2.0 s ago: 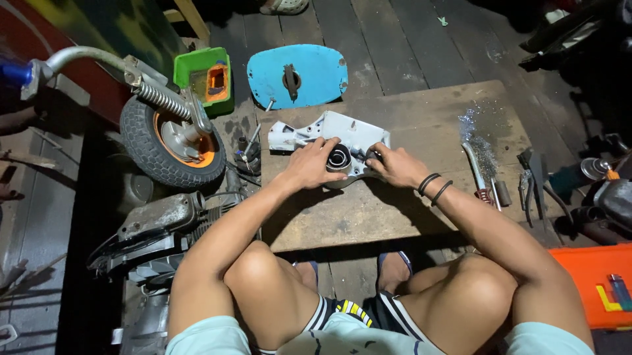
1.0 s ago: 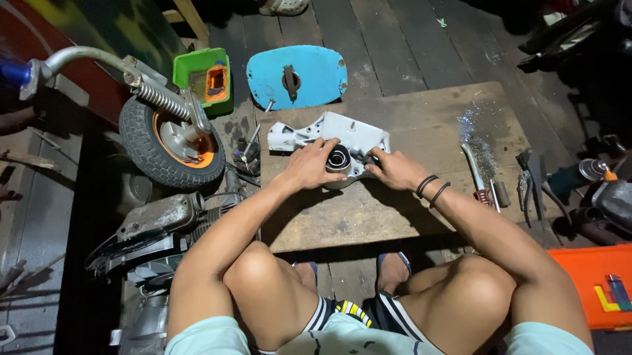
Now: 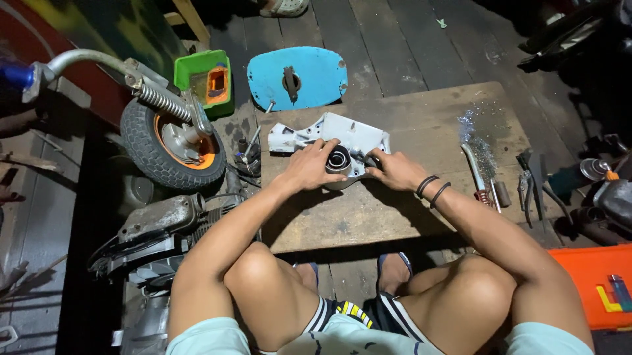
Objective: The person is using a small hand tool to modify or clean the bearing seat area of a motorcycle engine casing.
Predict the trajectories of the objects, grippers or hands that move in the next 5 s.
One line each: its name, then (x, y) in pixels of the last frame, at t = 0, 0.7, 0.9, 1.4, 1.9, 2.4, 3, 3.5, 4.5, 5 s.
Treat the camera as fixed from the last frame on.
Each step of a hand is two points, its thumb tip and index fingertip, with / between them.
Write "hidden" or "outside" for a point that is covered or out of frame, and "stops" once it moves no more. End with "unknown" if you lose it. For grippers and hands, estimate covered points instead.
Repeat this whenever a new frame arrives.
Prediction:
right hand: (371, 171)/(372, 158) (370, 170)/(363, 149) stops

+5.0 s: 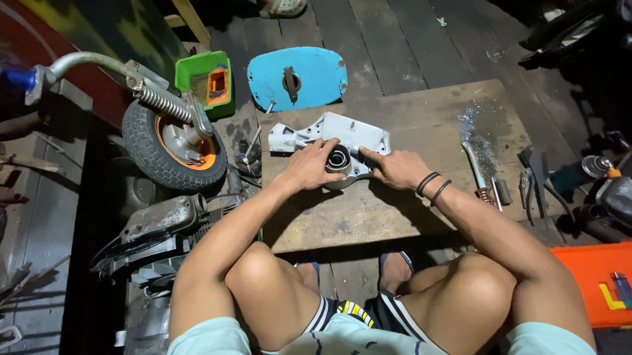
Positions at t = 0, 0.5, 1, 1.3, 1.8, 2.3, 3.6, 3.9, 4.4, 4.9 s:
right hand: (377, 172)/(363, 148) (378, 171)/(364, 150) (377, 171)/(364, 150) (376, 170)/(364, 147) (374, 170)/(362, 149) (373, 169)/(365, 150) (378, 176)/(367, 158) stops

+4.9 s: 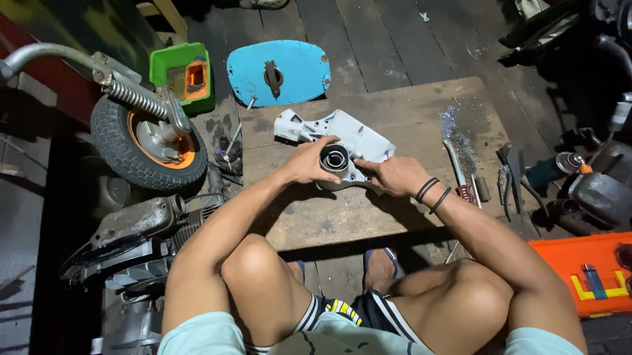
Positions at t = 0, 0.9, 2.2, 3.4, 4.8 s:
small dark abrasive tool: (361, 168) (367, 173) (373, 166) (376, 162) (375, 161)
right hand: (375, 180)/(360, 162) (374, 184)/(367, 170) (380, 179)/(380, 166) (379, 173)/(384, 167) (376, 173)/(379, 165)

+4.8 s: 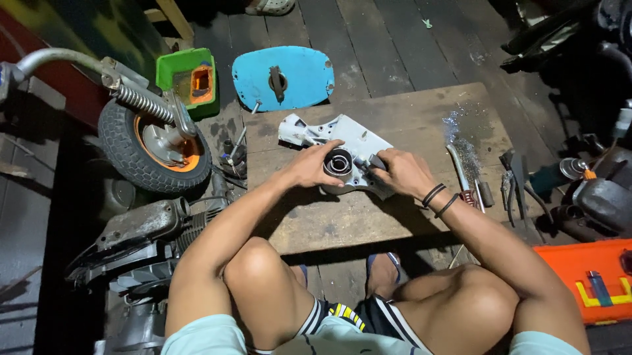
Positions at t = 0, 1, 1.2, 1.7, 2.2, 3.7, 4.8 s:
right hand: (378, 173)/(381, 166) (369, 166)/(381, 172) (370, 168)/(382, 171) (379, 172)/(389, 169) (375, 170)/(385, 164) (381, 162)/(386, 159) (383, 158)/(376, 148)

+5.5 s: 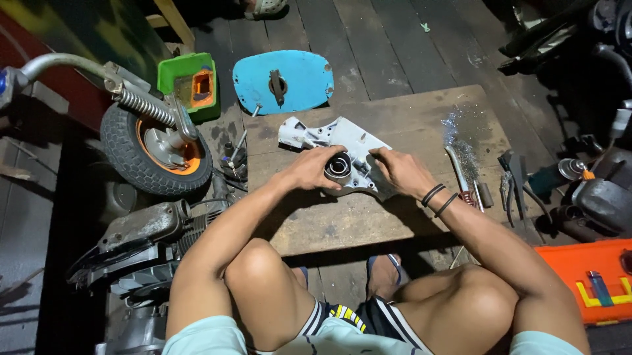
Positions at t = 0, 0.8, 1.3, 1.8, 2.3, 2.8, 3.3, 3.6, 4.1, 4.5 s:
small dark abrasive tool: (376, 156) (377, 155) (380, 154) (387, 147) (379, 148) (377, 150) (372, 161) (371, 160) (372, 162) (375, 157)
left hand: (339, 190)/(344, 148) (339, 190)/(344, 149) (337, 190)/(344, 148) (343, 189)/(344, 150) (349, 193)/(344, 154) (351, 190)/(345, 149) (344, 149)/(323, 118) stops
right hand: (380, 163)/(375, 154) (381, 162)/(375, 153) (381, 161)/(380, 148) (389, 161)/(386, 147) (387, 153)/(386, 143) (385, 156)/(383, 143) (384, 170)/(377, 158) (384, 168)/(377, 158) (385, 170)/(381, 162) (390, 165)/(381, 151)

